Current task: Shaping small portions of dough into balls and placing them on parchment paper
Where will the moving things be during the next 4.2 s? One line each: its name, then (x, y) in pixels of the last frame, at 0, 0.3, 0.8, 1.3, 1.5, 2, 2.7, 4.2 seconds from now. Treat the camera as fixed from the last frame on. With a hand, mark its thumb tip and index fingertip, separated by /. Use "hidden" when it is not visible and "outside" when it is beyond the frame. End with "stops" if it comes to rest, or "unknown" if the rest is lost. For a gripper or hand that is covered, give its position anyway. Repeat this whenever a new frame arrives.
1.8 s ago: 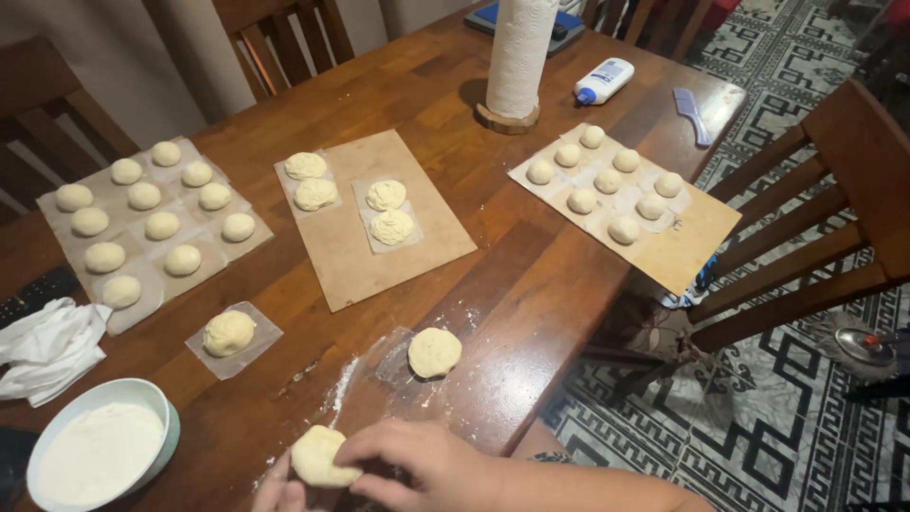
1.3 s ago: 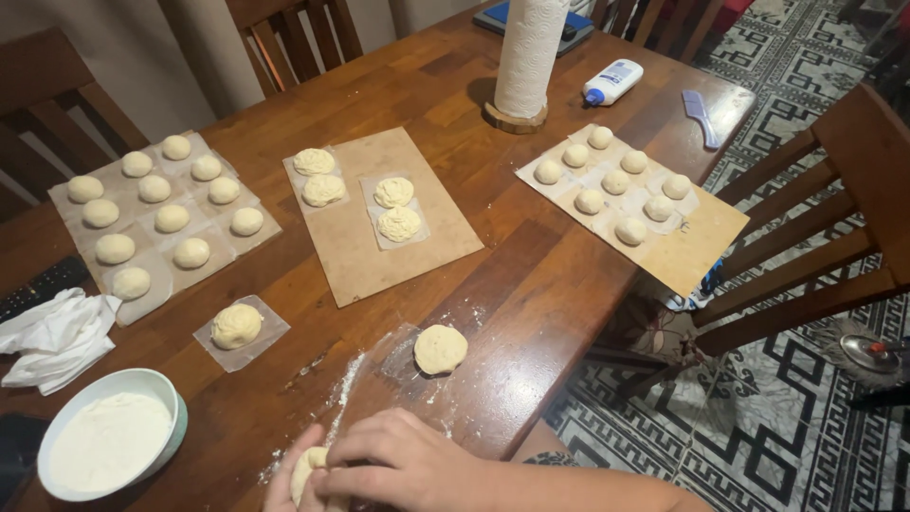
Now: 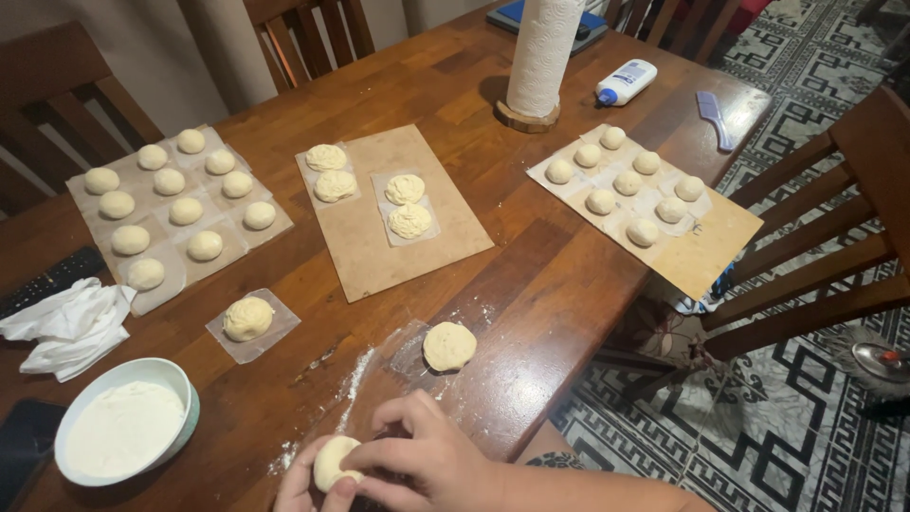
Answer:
pale dough portion: (337, 464) (330, 479) (336, 486) (352, 442) (342, 451) (331, 484) (336, 494) (307, 502)
left hand: (352, 476)/(342, 444) (333, 473)/(342, 440) (350, 471)/(347, 445) (347, 465)/(335, 447) (365, 472)/(335, 435) (328, 467)/(333, 428) (300, 477)/(361, 446) (286, 473)/(320, 467)
right hand: (357, 484)/(350, 459) outside/(338, 475) outside/(332, 469) (384, 447)/(375, 428) (370, 462)/(361, 450) outside/(336, 481) (356, 503)/(345, 475) (374, 458)/(366, 428)

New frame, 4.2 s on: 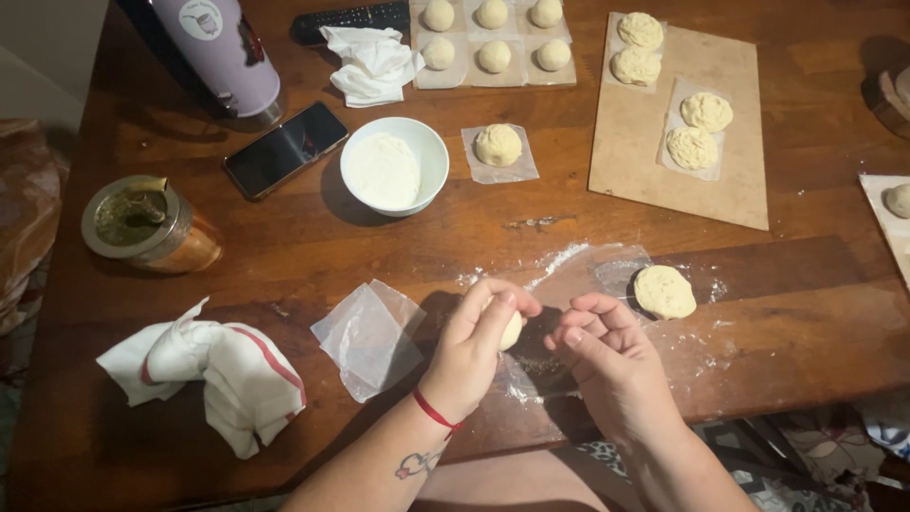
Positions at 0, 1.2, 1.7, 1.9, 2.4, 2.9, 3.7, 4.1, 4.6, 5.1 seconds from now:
pale dough portion: (508, 327) (553, 355) (577, 340) (584, 335) hidden hidden hidden hidden (564, 302) (559, 264)
left hand: (509, 294)/(527, 309) (532, 394)/(541, 268) (500, 315)/(494, 240) (498, 310)/(491, 241) (488, 310)/(493, 251) (470, 307)/(492, 261) (443, 292)/(472, 260) (430, 299)/(460, 264) (412, 280)/(464, 265) (409, 269)/(455, 258)
right hand: (569, 335)/(576, 307) (575, 358)/(541, 345) (563, 394)/(559, 346) (572, 342)/(572, 297) (501, 339)/(494, 290) (503, 403)/(485, 363) (548, 323)/(543, 291) (503, 362)/(498, 304) (569, 318)/(552, 276) (547, 272)/(557, 224)

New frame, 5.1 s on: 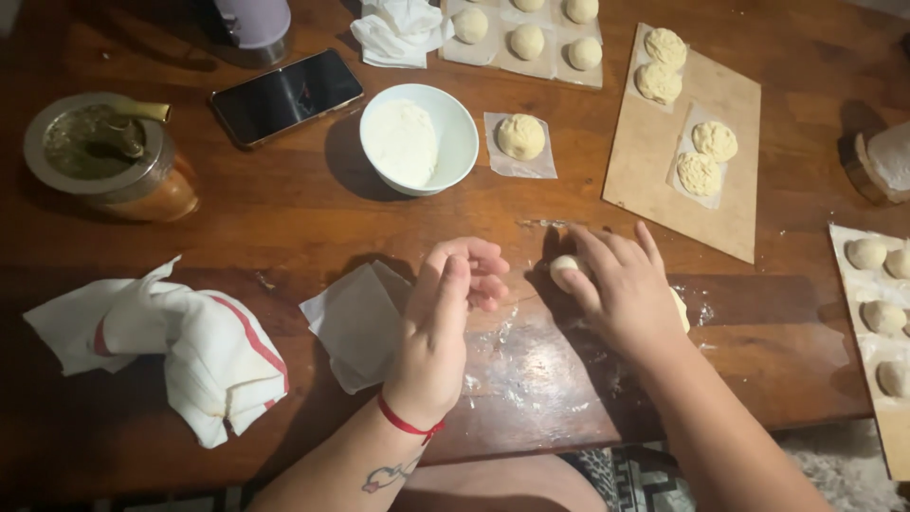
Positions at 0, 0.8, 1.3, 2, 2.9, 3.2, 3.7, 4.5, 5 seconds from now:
pale dough portion: (564, 270) (548, 254) (573, 282) stops
pale dough portion: (680, 311) (680, 311) (674, 308) (666, 355) (582, 363) (588, 356) (569, 369) (599, 367) (590, 347)
left hand: (451, 262)/(490, 255) (455, 264)/(493, 259) (459, 265)/(491, 260) (473, 271)/(501, 265) (568, 349)/(567, 340) (556, 334)/(564, 322) (565, 364)/(582, 343) (585, 363)/(584, 340) (567, 336)/(556, 311)
right hand: (559, 278)/(573, 230) (549, 254)/(550, 217) (650, 329)/(679, 266) (639, 371)/(656, 340) (585, 392)/(594, 346) (580, 393)/(602, 354) (545, 416)/(594, 373) (601, 377)/(594, 357) (588, 383)/(605, 353)

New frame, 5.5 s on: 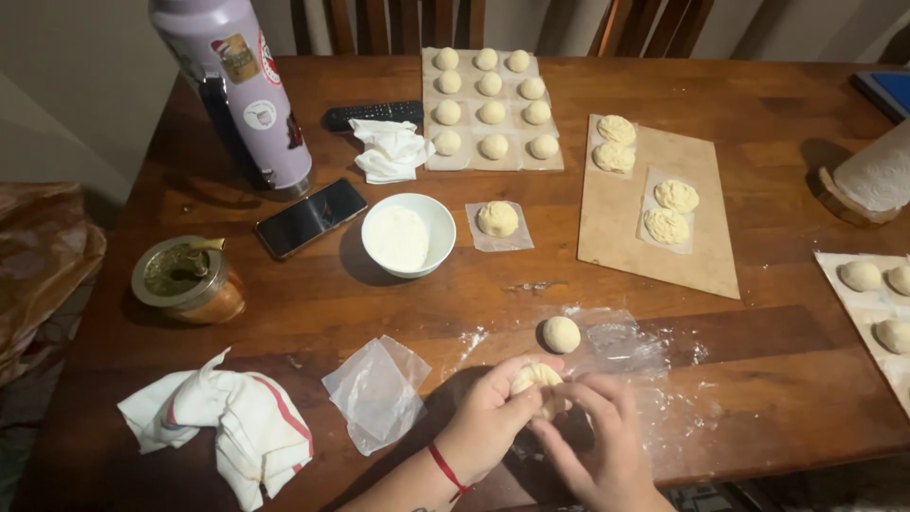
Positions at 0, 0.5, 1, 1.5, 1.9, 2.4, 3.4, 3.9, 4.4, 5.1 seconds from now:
pale dough portion: (537, 385) (536, 393) (553, 386) (536, 385) (531, 396) (533, 408) (539, 402) (537, 402) (539, 413) (525, 400)
left hand: (548, 387)/(559, 367) (545, 386)/(555, 378) (554, 407)/(546, 374) (557, 407)/(554, 378) (539, 384)/(550, 379) (525, 373)/(548, 371) (547, 395)/(553, 379) (538, 380)/(554, 392) (540, 380)/(554, 397) (531, 372)/(553, 378)
right hand: (540, 427)/(568, 386) (541, 424)/(560, 390) (582, 402)/(577, 393) (550, 416)/(552, 394) (538, 430)/(549, 395) (547, 429)/(540, 394) (551, 434)/(561, 407) (564, 432)/(569, 404) (554, 429)/(566, 403) (542, 427)/(554, 388)

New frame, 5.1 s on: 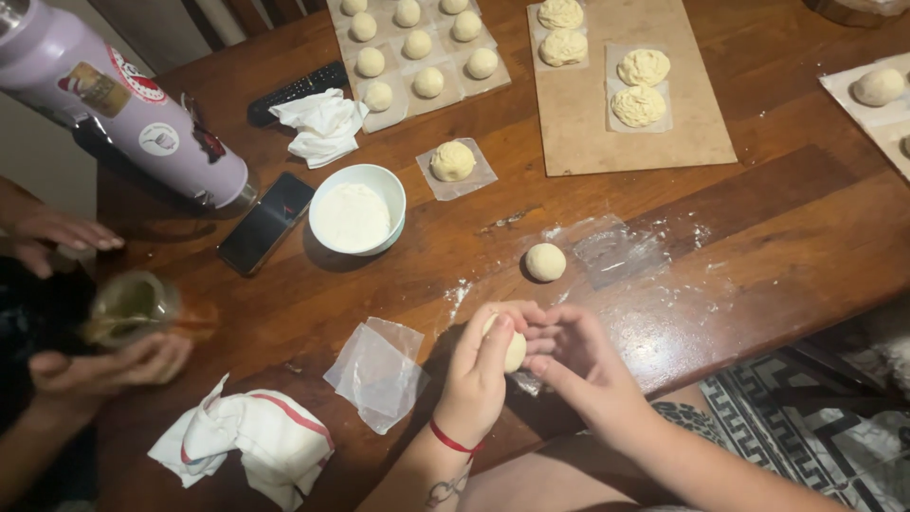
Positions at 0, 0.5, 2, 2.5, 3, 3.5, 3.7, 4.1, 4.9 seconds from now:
pale dough portion: (509, 346) (512, 357) hidden (573, 385) hidden hidden hidden hidden hidden
left hand: (506, 317)/(534, 315) (504, 355)/(491, 266) (446, 325)/(472, 282) (457, 323)/(484, 290) (456, 319)/(482, 290) (456, 318)/(484, 290) (455, 313)/(480, 291) (464, 321)/(490, 295) (464, 319)/(487, 298)
right hand: (534, 367)/(538, 324) (533, 353)/(499, 350) (498, 420)/(478, 375) (592, 406)/(561, 377) (487, 415)/(471, 367) (489, 434)/(471, 404) (468, 396)/(455, 357) (528, 438)/(501, 409) (561, 376)/(542, 334)

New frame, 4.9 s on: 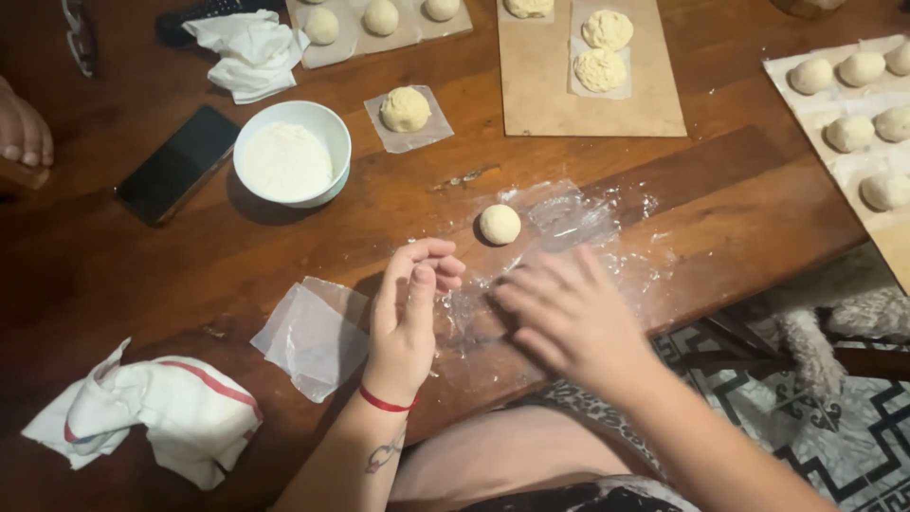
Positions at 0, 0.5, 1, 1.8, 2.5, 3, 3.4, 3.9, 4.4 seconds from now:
stack of translucent parchment squares: (313, 338) (313, 338) (313, 338) (313, 338) (338, 331) (364, 303) (700, 353) (795, 305) (828, 286)
left hand: (423, 270)/(447, 251) (441, 284)/(462, 260) (455, 294)/(471, 269) (459, 301)/(466, 270) (313, 340)/(296, 335) (337, 310)/(333, 300) (652, 349)/(654, 337) (776, 299)/(768, 278) (810, 279)/(803, 274)
right hand: (517, 335)/(500, 292) (513, 349)/(499, 292) (621, 352)/(634, 289) (618, 323)/(610, 292) (630, 319)/(632, 300) (650, 342)/(649, 317) (745, 344)/(721, 304) (839, 342)/(807, 314) (904, 290)/(881, 293)

